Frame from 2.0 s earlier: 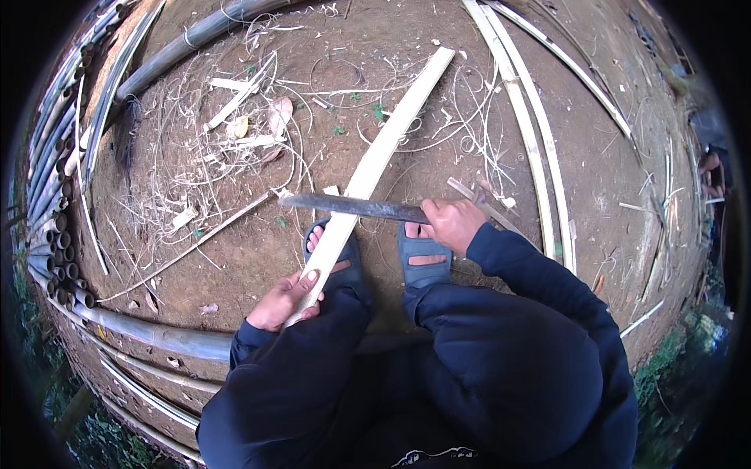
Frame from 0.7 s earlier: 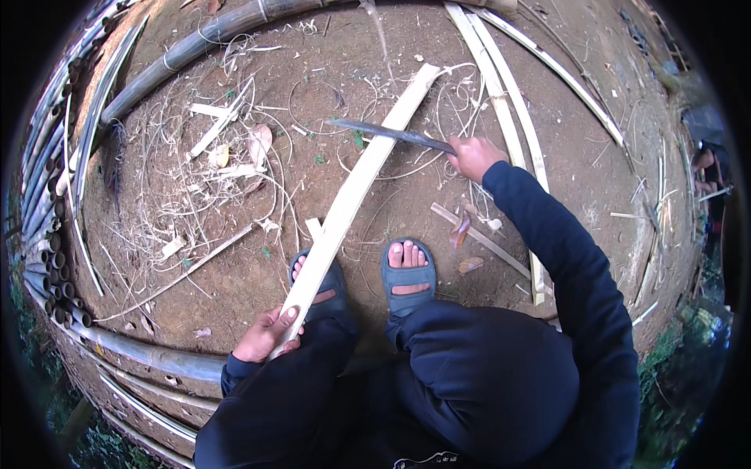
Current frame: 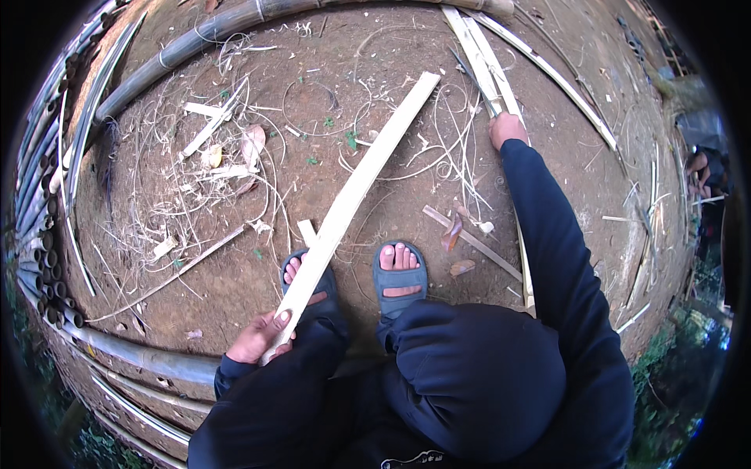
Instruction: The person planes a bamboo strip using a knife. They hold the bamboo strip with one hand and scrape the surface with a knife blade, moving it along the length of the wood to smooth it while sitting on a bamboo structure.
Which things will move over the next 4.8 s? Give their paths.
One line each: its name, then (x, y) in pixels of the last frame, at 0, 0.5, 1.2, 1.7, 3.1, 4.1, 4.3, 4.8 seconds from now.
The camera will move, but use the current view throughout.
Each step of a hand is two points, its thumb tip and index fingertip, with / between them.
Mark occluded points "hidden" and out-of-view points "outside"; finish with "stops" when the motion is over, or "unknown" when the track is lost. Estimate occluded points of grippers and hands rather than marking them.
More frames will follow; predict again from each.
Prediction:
split bamboo strip: (345, 208) (345, 203) (346, 205) (348, 209) (197, 45) (281, 241) (315, 240) (328, 198)
long machete knife: (479, 89) (364, 204) (392, 158) (446, 106) (469, 175) (469, 175) (469, 175) (465, 165)
left hand: (287, 313)/(294, 325) (287, 316)/(292, 332) (289, 313)/(293, 328) (291, 317)/(295, 330) (190, 122)/(221, 138) (201, 332)/(193, 315) (251, 321)/(244, 338) (315, 191)/(333, 220)
right hand: (492, 120)/(498, 123) (405, 213)/(412, 201) (431, 178)/(441, 175) (465, 138)/(476, 141) (331, 202)/(335, 174) (425, 144)/(434, 135) (436, 114)/(440, 85) (470, 205)/(487, 197)

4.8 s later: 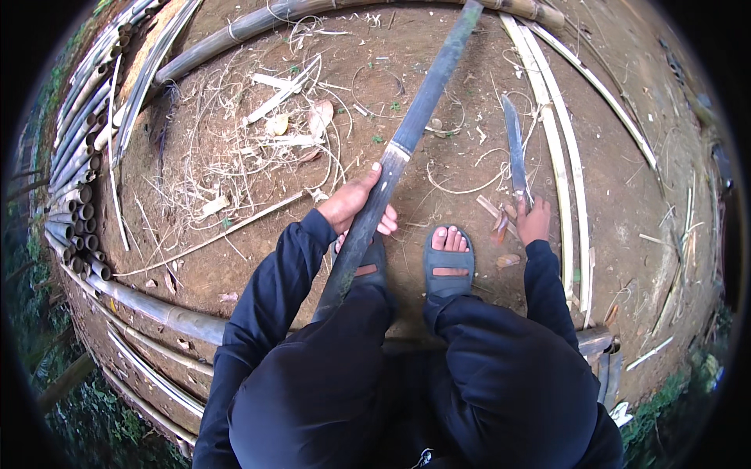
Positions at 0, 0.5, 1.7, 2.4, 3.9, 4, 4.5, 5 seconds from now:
split bamboo strip: (388, 174) (374, 175) (378, 176) (447, 127) (427, 153) (425, 158) (424, 162) (430, 157)
long machete knife: (516, 162) (517, 162) (413, 156) (511, 45) (393, 213) (393, 212) (394, 216) (467, 130)
left hand: (377, 164)/(390, 196) (367, 222)/(331, 203) (350, 264)/(356, 280) (368, 233)/(375, 253) (392, 221)/(395, 226) (392, 221)/(395, 224) (394, 228)/(393, 233) (387, 239)/(390, 234)
right hand: (518, 202)/(534, 196) (513, 205)/(528, 199) (414, 196)/(429, 199) (487, 72)/(495, 80) (450, 242)/(447, 214) (454, 235)/(452, 208) (456, 236)/(454, 213) (506, 184)/(505, 170)

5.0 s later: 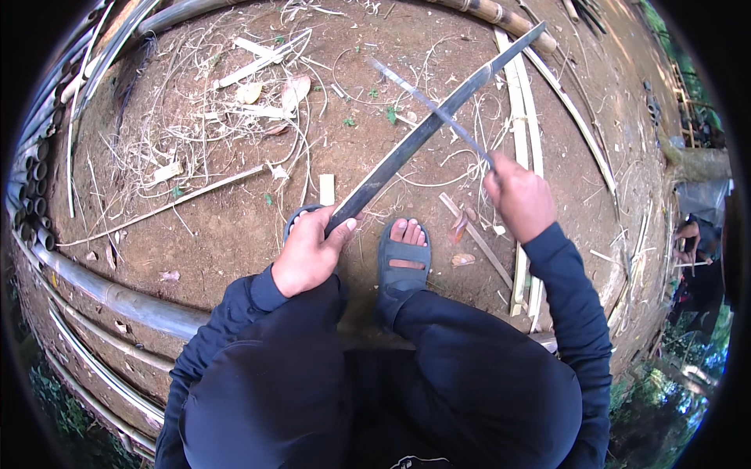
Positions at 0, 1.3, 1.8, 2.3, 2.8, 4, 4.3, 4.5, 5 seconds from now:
split bamboo strip: (408, 145) (419, 124) (413, 144) (383, 154) (365, 171) (386, 162) (376, 171) stops
long machete knife: (452, 124) (458, 112) (496, 111) (363, 212) (370, 216) (388, 189) (406, 159) (433, 145) (477, 134)
left hand: (353, 223)/(355, 219) (333, 229)/(342, 226) (307, 249)/(312, 247) (254, 275)/(263, 285) (256, 280)/(239, 265) (296, 249)/(282, 259) (274, 266)/(256, 279) (265, 275)/(248, 287) (265, 277)/(248, 291)
right hand: (479, 183)/(480, 170) (493, 157)/(498, 147) (508, 152)/(511, 145) (407, 233)/(410, 216) (398, 244)/(406, 234) (434, 202)/(437, 195) (444, 187)/(449, 184) (457, 182)/(462, 175) (485, 170)/(489, 170)

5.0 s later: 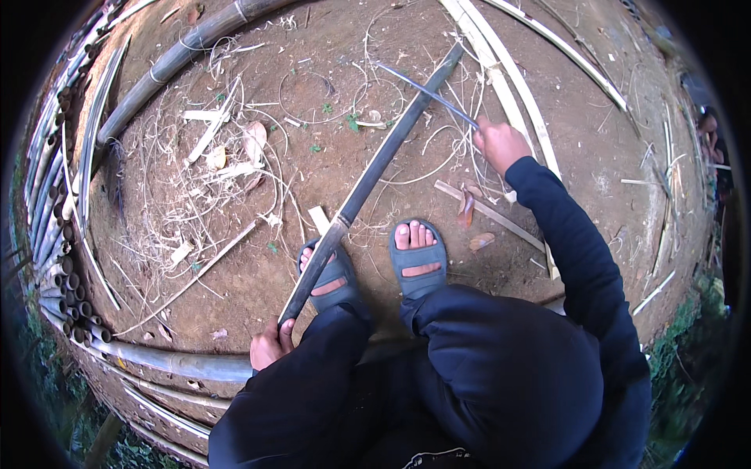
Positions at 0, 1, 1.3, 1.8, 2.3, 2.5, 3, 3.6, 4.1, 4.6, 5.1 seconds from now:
split bamboo strip: (364, 188) (359, 186) (365, 186) (367, 190) (371, 194) (370, 199) (370, 194) (370, 197) (368, 194) (260, 149) (210, 84)
long machete knife: (447, 104) (455, 80) (474, 67) (359, 280) (371, 246) (434, 137) (434, 107) (471, 81) (472, 80) (474, 108) (481, 134)
left hand: (289, 321)/(281, 335) (287, 323)/(277, 336) (292, 322)/(285, 334) (292, 308)/(310, 322) (301, 310)/(315, 326) (304, 310)/(318, 325) (302, 314)/(315, 329) (300, 317)/(317, 333) (297, 315)/(313, 333) (228, 275)/(257, 307) (288, 198)/(318, 195)
right hand: (470, 140)/(475, 137) (488, 102)/(492, 100) (496, 106)/(501, 105) (404, 267)/(396, 248) (421, 246)/(414, 225) (456, 181)/(459, 173) (466, 148)/(468, 142) (478, 114)/(483, 114) (485, 111)/(489, 112) (450, 146)/(464, 132) (305, 158)/(292, 140)

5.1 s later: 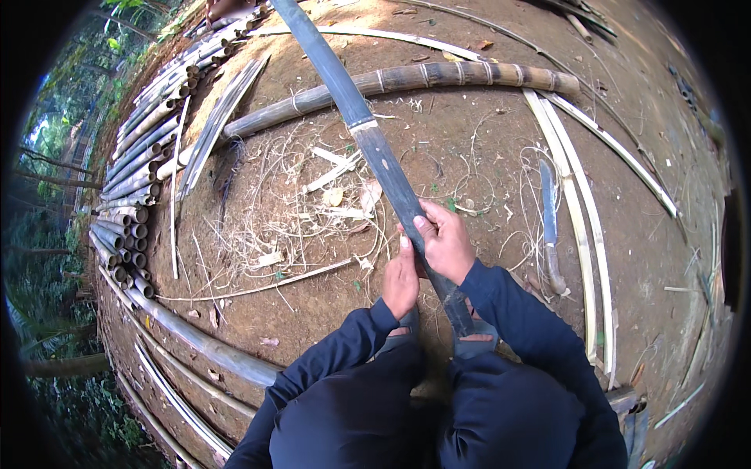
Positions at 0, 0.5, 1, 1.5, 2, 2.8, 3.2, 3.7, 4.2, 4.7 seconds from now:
split bamboo strip: (367, 135) (380, 247) (431, 240) (432, 250) (430, 249) (427, 249) (427, 252) (431, 250) (429, 250) (422, 250)
long machete knife: (549, 229) (549, 229) (550, 225) (548, 224) (554, 221) (420, 290) (449, 250) (504, 179) (474, 206) (469, 234)
left hand: (401, 241)/(419, 250) (326, 273)/(312, 253) (394, 295)/(396, 314) (393, 296)/(404, 314) (391, 296)/(403, 313) (374, 320)/(374, 338) (378, 323)/(376, 343) (381, 323)/(378, 343) (380, 324)/(376, 344) (371, 325)/(356, 326)
right hand: (421, 217)/(414, 201) (487, 236)/(463, 221) (541, 269)/(554, 252) (544, 271)/(560, 253) (553, 251)/(570, 247) (443, 305)/(462, 294) (482, 248)/(493, 247) (511, 209)/(521, 215) (504, 215)/(518, 215) (498, 255)/(510, 254)

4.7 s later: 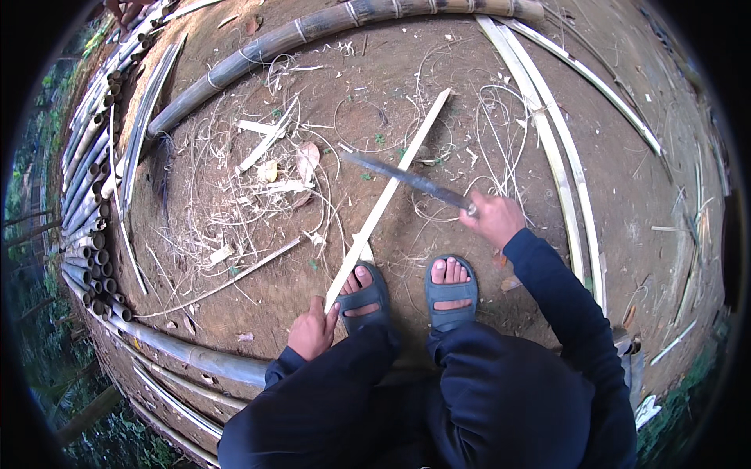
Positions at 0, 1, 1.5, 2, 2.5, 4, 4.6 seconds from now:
long machete knife: (428, 188) (475, 116) (444, 164) (380, 252) (406, 192) (418, 171) (389, 239)
left hand: (335, 308)/(320, 310) (334, 306)/(315, 304) (332, 307)/(314, 306) (330, 308)/(311, 306) (329, 310)/(310, 308) (343, 309)/(337, 321) (346, 315)/(343, 335)
right hand: (466, 207)/(479, 204) (490, 152)/(502, 156) (477, 173)/(488, 170) (422, 254)/(436, 238) (448, 209)/(461, 204) (447, 197)/(462, 194) (428, 239)/(440, 227)

